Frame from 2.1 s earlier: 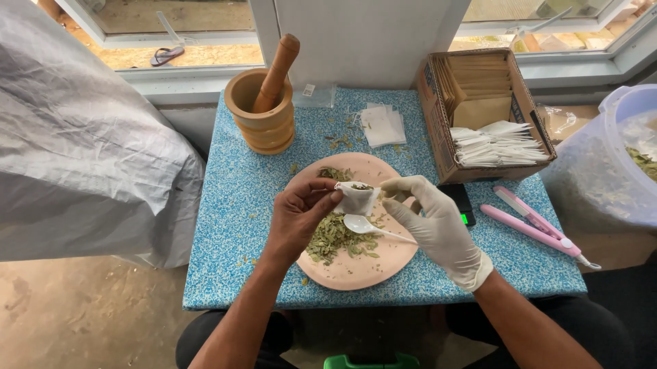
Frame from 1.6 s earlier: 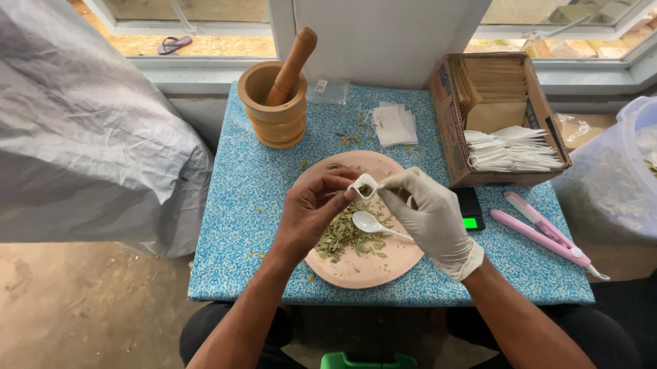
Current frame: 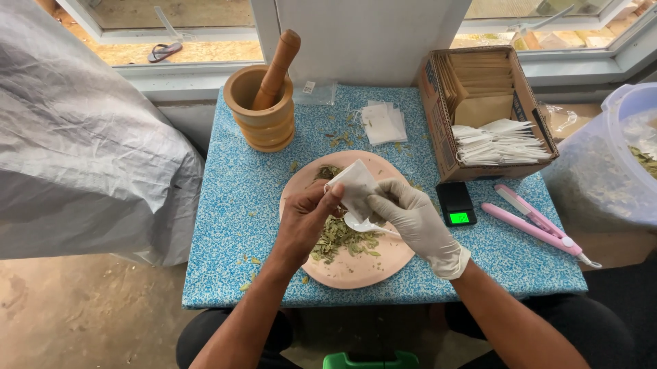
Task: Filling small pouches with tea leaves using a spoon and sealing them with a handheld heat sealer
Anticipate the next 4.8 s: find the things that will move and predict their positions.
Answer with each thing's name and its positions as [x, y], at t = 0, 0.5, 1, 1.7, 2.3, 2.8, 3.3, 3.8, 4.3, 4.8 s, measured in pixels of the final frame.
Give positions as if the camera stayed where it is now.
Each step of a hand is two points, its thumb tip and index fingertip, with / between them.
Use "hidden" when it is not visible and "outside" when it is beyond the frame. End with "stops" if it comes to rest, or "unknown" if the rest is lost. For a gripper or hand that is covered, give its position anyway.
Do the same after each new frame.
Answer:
small white tea pouch: [353, 188] [352, 191] [359, 195] [366, 204] [449, 192] [458, 193] [467, 199] stops
left hand: [340, 186]/[348, 206] [348, 193]/[349, 185] [350, 197]/[349, 185] [359, 199]/[357, 193] [370, 207]/[363, 182] [338, 188]/[332, 162] [305, 172]/[303, 156] [281, 165]/[279, 150] [288, 171]/[289, 158] [292, 172]/[294, 161]
right hand: [368, 201]/[366, 199] [378, 186]/[366, 172] [373, 200]/[368, 195] [372, 227]/[374, 203] [449, 207]/[449, 190] [456, 214]/[461, 185] [548, 164]/[536, 173] [457, 250]/[452, 224] [454, 254]/[448, 229] [496, 205]/[499, 196]

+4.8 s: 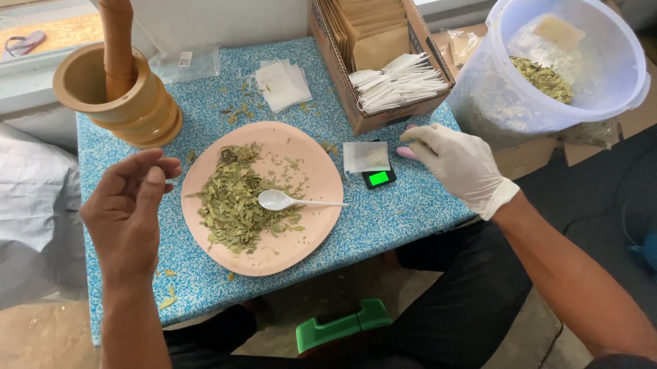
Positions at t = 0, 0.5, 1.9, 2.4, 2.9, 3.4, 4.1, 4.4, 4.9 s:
small white tea pouch: [365, 157] [365, 157] [280, 173] [265, 181] [256, 192] [256, 194] [259, 196] [257, 195] [256, 185]
left hand: [158, 169]/[158, 155] [153, 165]/[155, 153] [279, 202]/[267, 177] [244, 183]/[250, 169] [246, 188]/[258, 172] [248, 190]/[261, 174] [252, 190]/[262, 186] [252, 188]/[263, 181] [258, 207]/[257, 177]
right hand: [403, 149]/[405, 138] [399, 147]/[390, 133] [286, 198]/[293, 198] [292, 151]/[271, 160] [276, 188]/[261, 173] [275, 184]/[259, 173] [283, 186]/[271, 184] [279, 193]/[265, 183] [287, 181]/[269, 175]

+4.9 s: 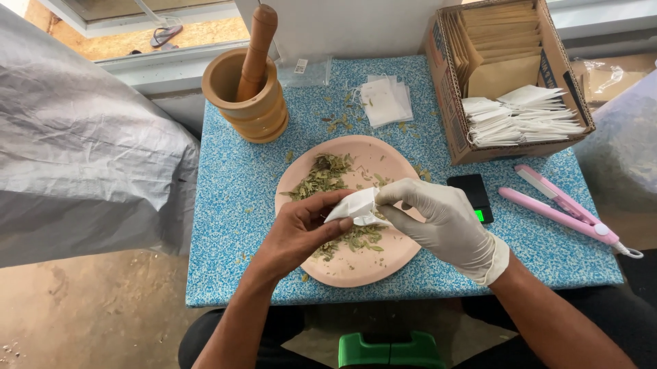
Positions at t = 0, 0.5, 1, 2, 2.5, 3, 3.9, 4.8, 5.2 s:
small white tea pouch: [355, 207] [308, 200] [316, 200] [334, 217] [340, 212] [350, 213] [348, 215] [343, 214] [335, 212]
white plastic spoon: hidden [374, 221] [386, 201] [379, 215] [380, 213] stops
left hand: [352, 228]/[353, 197] [304, 215]/[302, 183] [309, 209]/[308, 179] [317, 224]/[338, 196] [322, 221]/[339, 201] [332, 225]/[340, 217] [345, 237]/[348, 205] [325, 214]/[328, 208] [315, 208]/[318, 205]
right hand: [384, 208]/[370, 201] [392, 224]/[392, 211] [402, 200]/[402, 202] [398, 214]/[381, 207] [401, 212]/[384, 205] [398, 214]/[382, 206] [393, 212]/[379, 204] [394, 212]/[379, 204] [399, 210]/[385, 202]

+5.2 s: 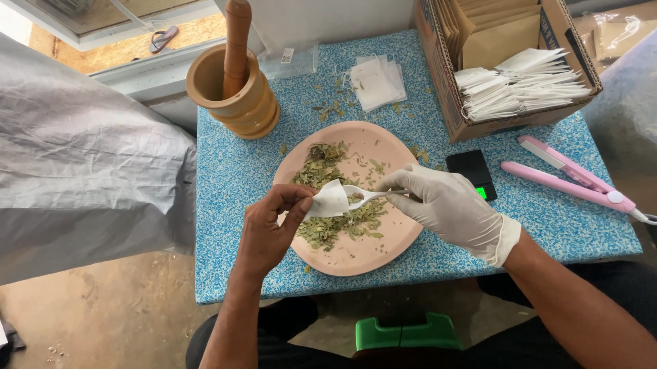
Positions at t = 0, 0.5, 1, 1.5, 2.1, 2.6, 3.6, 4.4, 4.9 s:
small white tea pouch: [326, 201] [306, 193] [298, 200] [302, 199] [316, 206] [322, 208] [325, 203] [327, 210] [323, 203]
white plastic spoon: [372, 195] [373, 152] [358, 162] [389, 180] [379, 175] [369, 200] [363, 197] [361, 205] [362, 200]
left hand: [306, 199]/[309, 195] [287, 193]/[289, 190] [282, 199]/[284, 197] [289, 197]/[291, 195] [303, 208]/[307, 202] [310, 210]/[312, 203] [316, 212]/[313, 205] [316, 205]/[319, 198] [311, 210]/[315, 201]
right hand: [393, 194]/[379, 187] [394, 156]/[386, 149] [376, 155]/[377, 160] [408, 179]/[407, 179] [408, 177]/[394, 164] [394, 202]/[381, 192] [387, 196]/[370, 190] stops

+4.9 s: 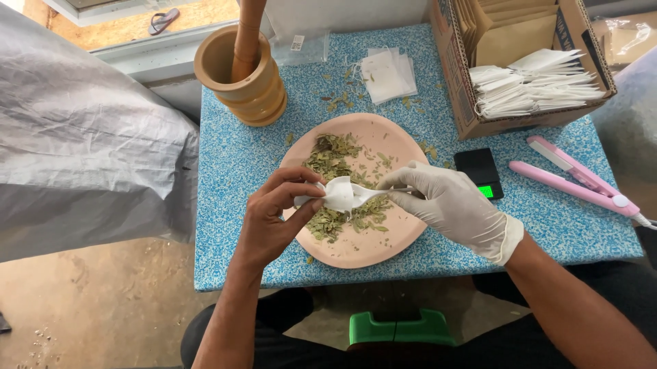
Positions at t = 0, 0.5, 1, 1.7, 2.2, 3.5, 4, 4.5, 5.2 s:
small white tea pouch: [335, 194] [316, 185] [308, 171] [337, 167] [451, 153] [473, 164] [473, 164] [460, 161] [359, 182]
white plastic spoon: [371, 193] [379, 161] [370, 164] [378, 187] [385, 207] stops
left hand: [320, 200]/[324, 191] [301, 190]/[300, 185] [286, 171]/[295, 167] [332, 186]/[341, 160] [306, 184]/[280, 130] [286, 162]/[288, 147] [286, 160]/[288, 147] [289, 161]/[292, 147] [367, 201]/[359, 187]
right hand: [392, 192]/[377, 186] [404, 166]/[391, 158] [392, 165]/[387, 165] [351, 197]/[356, 171] [471, 167]/[477, 156] [535, 134]/[524, 133] [499, 149]/[497, 153] [471, 167]/[483, 163] [370, 189]/[362, 188]

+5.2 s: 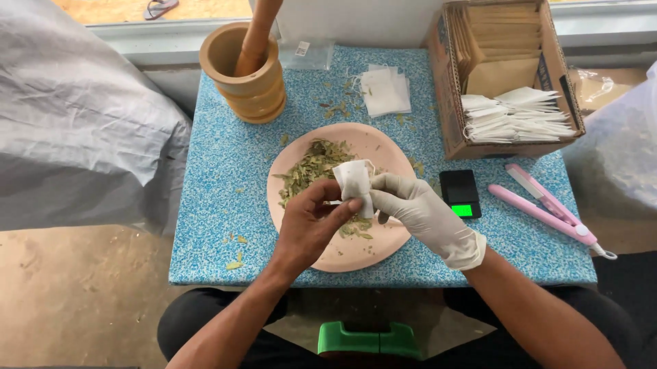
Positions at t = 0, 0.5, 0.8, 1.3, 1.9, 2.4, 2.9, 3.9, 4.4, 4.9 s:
small white tea pouch: [355, 186] [338, 198] [352, 187] [351, 195] [378, 188] [370, 182] [455, 169] [463, 182] stops
left hand: [360, 205]/[353, 192] [334, 191]/[317, 162] [330, 188]/[343, 178] [341, 203]/[342, 172] [357, 202]/[353, 161] [355, 193]/[359, 182] [304, 165]/[292, 129] [299, 164]/[299, 145] [312, 168]/[314, 158] [306, 165]/[311, 157]
right hand: [364, 194]/[356, 193] [356, 205]/[342, 183] [361, 179]/[354, 178] [376, 186]/[358, 187] [387, 201]/[384, 184] [372, 215]/[391, 186] [465, 181]/[467, 174] [611, 98]/[588, 92] [506, 178]/[503, 168] [486, 177]/[483, 169]

